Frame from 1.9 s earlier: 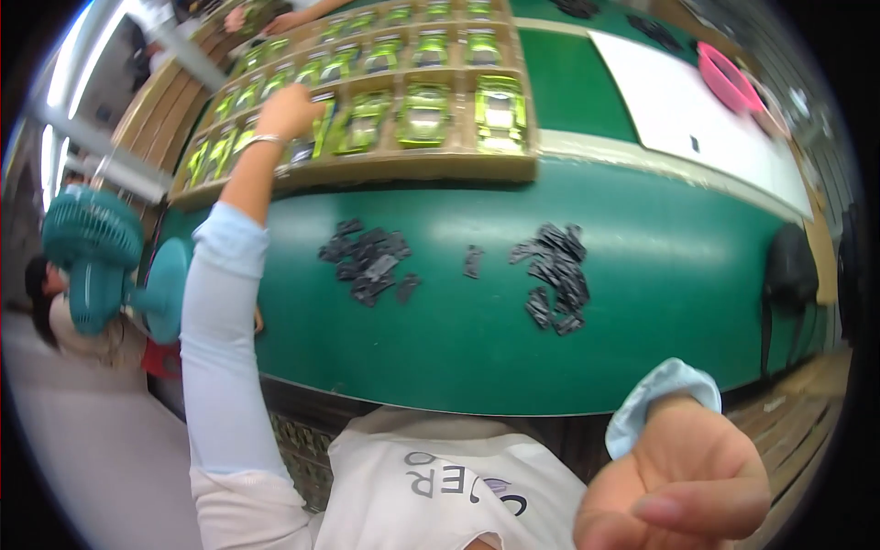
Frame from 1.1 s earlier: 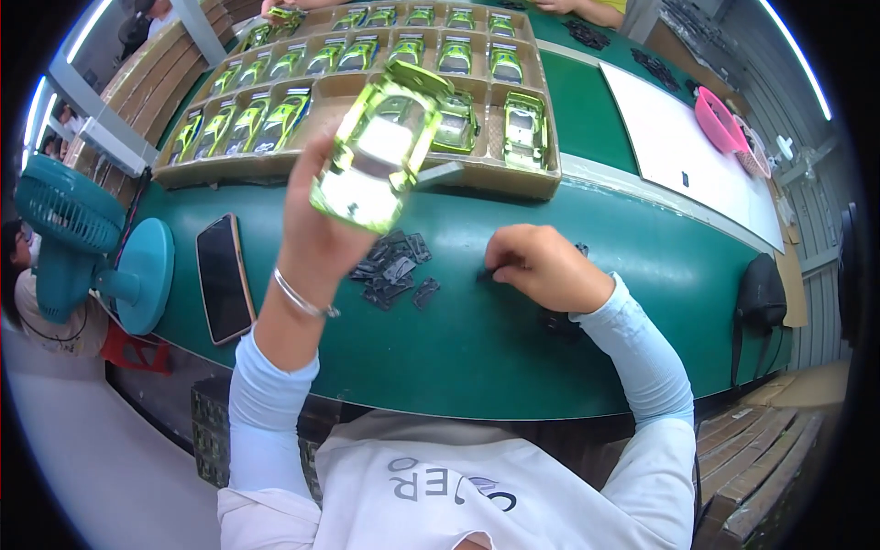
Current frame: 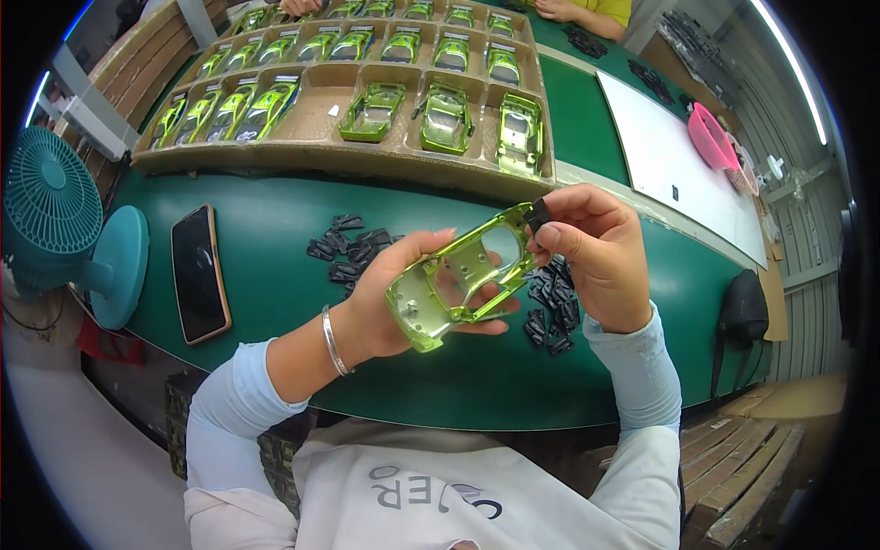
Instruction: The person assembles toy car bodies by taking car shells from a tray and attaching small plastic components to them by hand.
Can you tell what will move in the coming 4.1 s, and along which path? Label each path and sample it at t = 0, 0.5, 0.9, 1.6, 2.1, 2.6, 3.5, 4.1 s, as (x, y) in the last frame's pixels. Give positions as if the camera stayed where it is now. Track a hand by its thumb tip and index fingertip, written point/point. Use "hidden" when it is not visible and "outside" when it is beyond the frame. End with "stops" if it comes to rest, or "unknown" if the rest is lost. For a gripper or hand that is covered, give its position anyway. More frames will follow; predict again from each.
green toy car shell: (462, 276) (460, 304) (462, 312) (466, 317) (465, 323) (468, 303) (481, 366) (480, 343)
small black plastic door panel: (538, 216) (475, 270) (470, 279) hidden hidden hidden (472, 288) (479, 273)
left hand: (448, 229)/(501, 251) (458, 255)/(504, 282) (461, 256)/(501, 289) (470, 269)/(502, 297) (452, 298)/(451, 280) (445, 278)/(443, 270) (453, 297)/(459, 285) (466, 292)/(470, 268)
right hand: (544, 232)/(536, 197) (503, 277)/(495, 267) (496, 289)/(490, 281) (485, 291)/(484, 270) (484, 298)/(491, 293) (487, 283)/(488, 268) (484, 297)/(478, 278) (494, 282)/(491, 264)

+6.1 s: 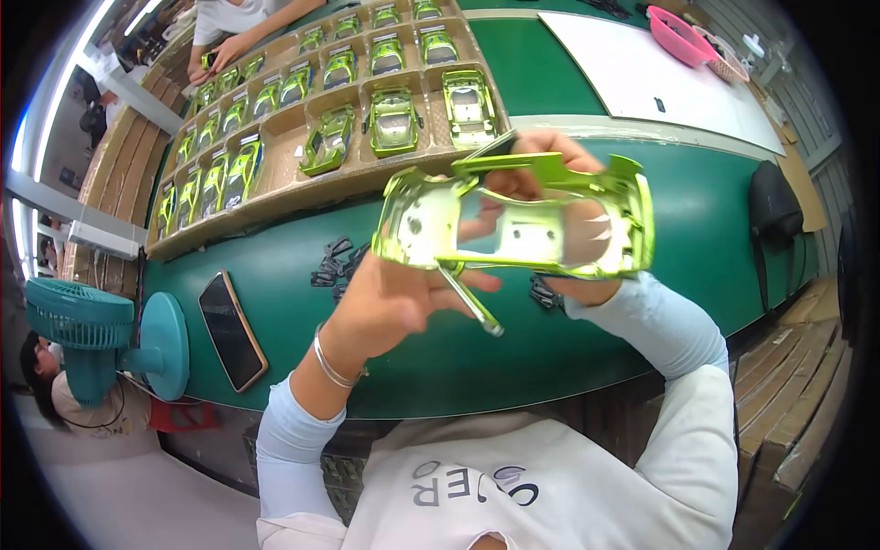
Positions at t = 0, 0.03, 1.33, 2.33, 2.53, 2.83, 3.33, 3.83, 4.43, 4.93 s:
green toy car shell: (513, 224) (508, 227) (359, 232) (311, 190) (338, 194) (348, 200) (445, 264) (461, 297) stops
small black plastic door panel: hidden hidden hidden (292, 172) (323, 173) (332, 177) hidden hidden hidden hidden
small black plastic door panel: hidden hidden hidden (461, 278) (406, 284) stops
small black plastic door panel: hidden hidden hidden hidden hidden (543, 291) (522, 274) (487, 318) (477, 318) (472, 321)
left hand: (404, 296)/(424, 181) (420, 314)/(430, 181) (257, 209)/(345, 172) (316, 219)/(266, 177) (319, 220)/(290, 177) (339, 224)/(298, 175) (457, 312)/(410, 212) (472, 346)/(441, 256) (473, 343)/(442, 256) (479, 342)/(439, 247)
right hand: (513, 150)/(496, 160) (514, 159)/(494, 167) (467, 283)/(457, 273) (483, 266)/(472, 258) (491, 260)/(479, 247) (551, 301)/(539, 279) (541, 279)/(532, 260) (523, 306)/(509, 298) (525, 314)/(501, 306) (498, 333)/(475, 315)

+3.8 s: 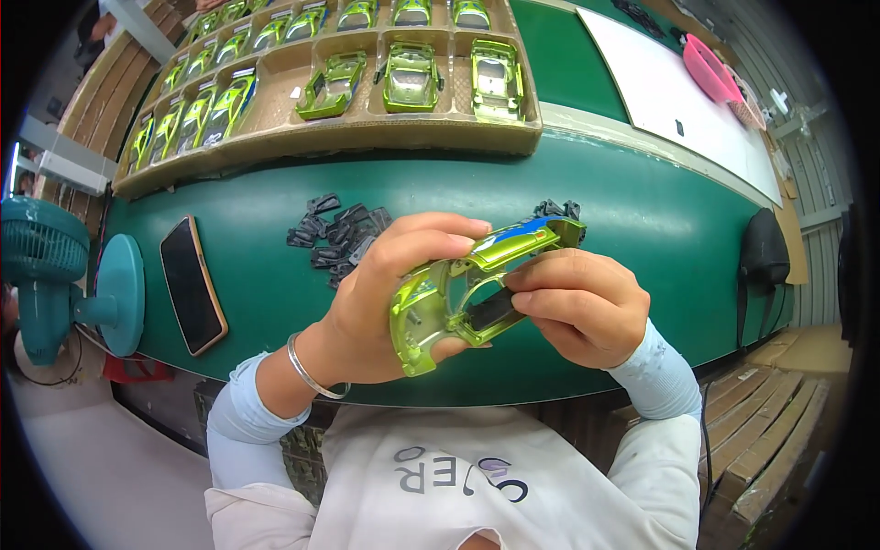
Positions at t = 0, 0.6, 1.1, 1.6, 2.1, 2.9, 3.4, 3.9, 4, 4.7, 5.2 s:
green toy car shell: (474, 286) (470, 284) (467, 280) (511, 282) (492, 321) (478, 377) (504, 387) (497, 385) (477, 372) (508, 349) (510, 239)
small black plastic door panel: (491, 311) (479, 309) (473, 311) hidden hidden (479, 298) (485, 303) (479, 287) (443, 291) (450, 275) hidden
left hand: (473, 340)/(463, 237) (471, 335)/(463, 236) (477, 335)/(458, 225) (475, 297)/(481, 244) (455, 295)/(465, 267) (459, 310)/(471, 284) (466, 316)/(472, 308) (480, 302)/(482, 291) (476, 298)/(482, 281) (476, 290)/(479, 248) (440, 249)/(454, 253)
right hand: (528, 303)/(522, 294) (528, 311)/(510, 300) (496, 327)/(481, 306) (507, 282)/(499, 235) (479, 363)/(466, 250) (491, 310)/(488, 285) (493, 313)/(497, 294) (491, 295)/(500, 269) (514, 271)/(487, 236) (512, 256)/(478, 253) (487, 274)/(450, 310)

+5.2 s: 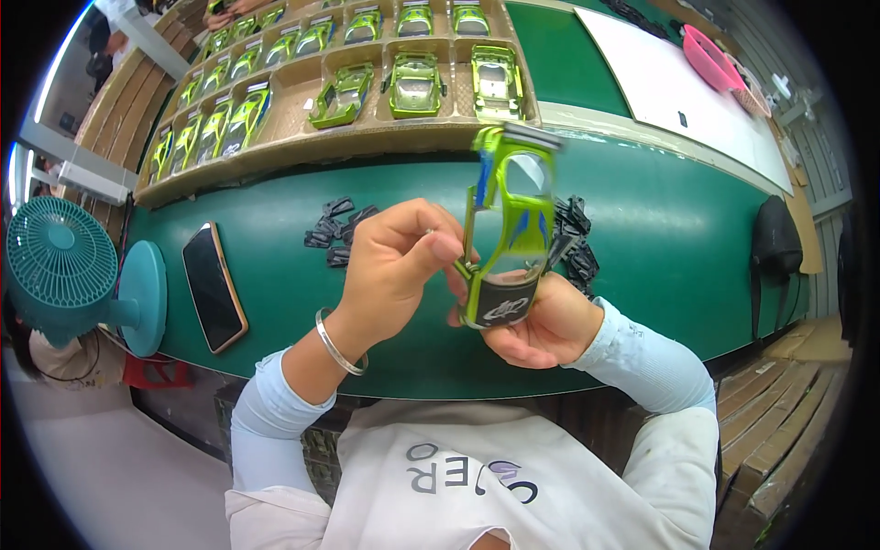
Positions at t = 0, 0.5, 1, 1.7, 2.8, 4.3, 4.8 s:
green toy car shell: (509, 230) (517, 234) (511, 261) (296, 88) (285, 104) stops
green toy car shell: (246, 121) (246, 121) (246, 121) (246, 121) (348, 171) (445, 293) (450, 266)
small black plastic door panel: (413, 256) (413, 256) (413, 256) (413, 256) (431, 241) (450, 250) (446, 233)
left hand: (443, 240)/(459, 246) (435, 215)/(470, 245) (462, 246)/(487, 223) (313, 92)/(286, 108) (308, 132)/(372, 128) (441, 220)/(488, 273) (412, 200)/(458, 231)
right hand: (494, 267)/(459, 303) (491, 287)/(475, 302) (477, 294)/(468, 323) (473, 308)/(459, 315) (455, 246)/(447, 236) (471, 247)/(471, 235) (485, 249)/(480, 232)

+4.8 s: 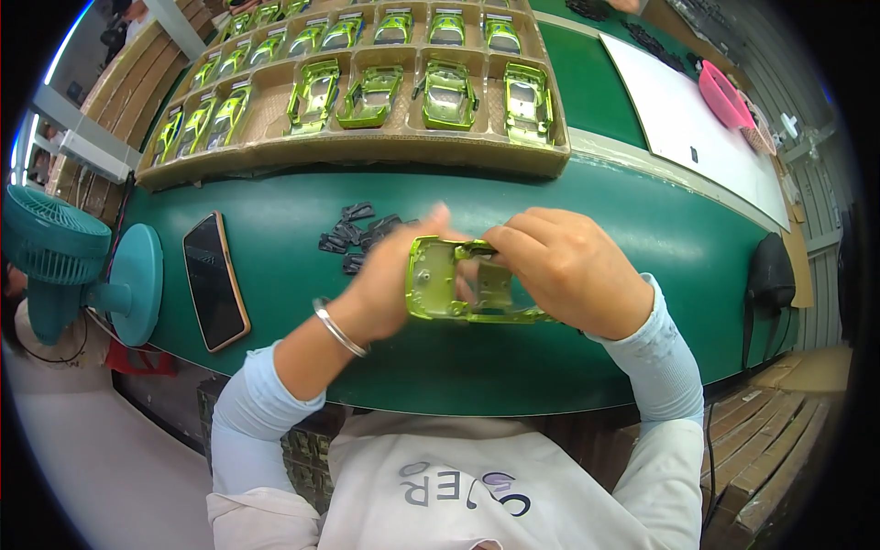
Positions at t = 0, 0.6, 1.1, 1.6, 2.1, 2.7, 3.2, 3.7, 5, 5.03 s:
green toy car shell: (474, 282) (487, 289) (486, 340) (509, 363) (511, 362) (499, 334) (488, 334) (473, 351) (477, 282) (479, 278)
small black plastic door panel: (477, 249) (483, 253) (473, 265) (474, 290) (484, 278) hidden hidden hidden hidden hidden
left hand: (444, 212)/(485, 248) (456, 259)/(443, 250) (457, 274)/(450, 267) (458, 297)/(466, 282) (473, 296)/(478, 271) (446, 279)/(466, 252) (443, 289)/(461, 261) (449, 284)/(453, 268) (454, 278)/(506, 254) (454, 285)/(506, 259)
right hand: (513, 269)/(511, 251) (521, 255)/(501, 220) (503, 313)/(499, 258) (493, 304)/(499, 283) (497, 294)/(488, 266) (486, 284)/(482, 242) (514, 223)/(495, 233) (486, 299)/(473, 266) (519, 226)/(492, 194) (521, 226)/(493, 194)

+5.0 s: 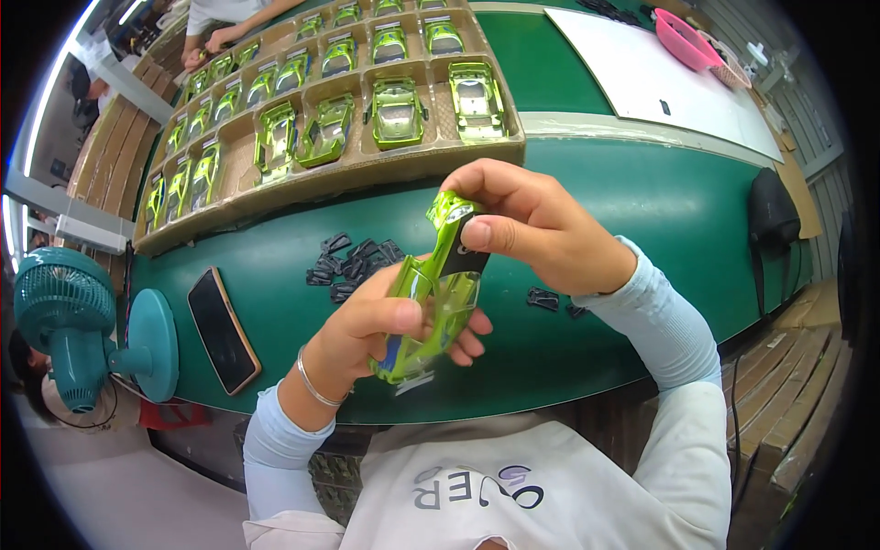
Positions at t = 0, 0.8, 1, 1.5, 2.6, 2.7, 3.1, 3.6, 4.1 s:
green toy car shell: (430, 293) (387, 248) (396, 242) (307, 208) (273, 211) (278, 209) (310, 208) (321, 206) (316, 198)
small black plastic door panel: hidden (500, 158) (490, 167) (486, 198) hidden hidden hidden hidden hidden
small black plastic door panel: hidden hidden hidden hidden hidden hidden hidden (451, 264) (460, 235)
left hand: (409, 304)/(474, 263) (329, 234)/(385, 190) (340, 242)/(395, 185) (310, 247)/(288, 187) (344, 215)/(240, 183) (343, 214)/(243, 182) (368, 219)/(280, 175) (381, 221)/(292, 171) (367, 214)/(314, 175)
right hand: (466, 233)/(439, 206) (513, 156)/(495, 145) (523, 173)/(495, 156) (503, 185)/(496, 177) (529, 226)/(524, 223) (535, 223)/(529, 216) (420, 254)/(402, 245) (451, 268)/(446, 257) (470, 245)/(450, 229)

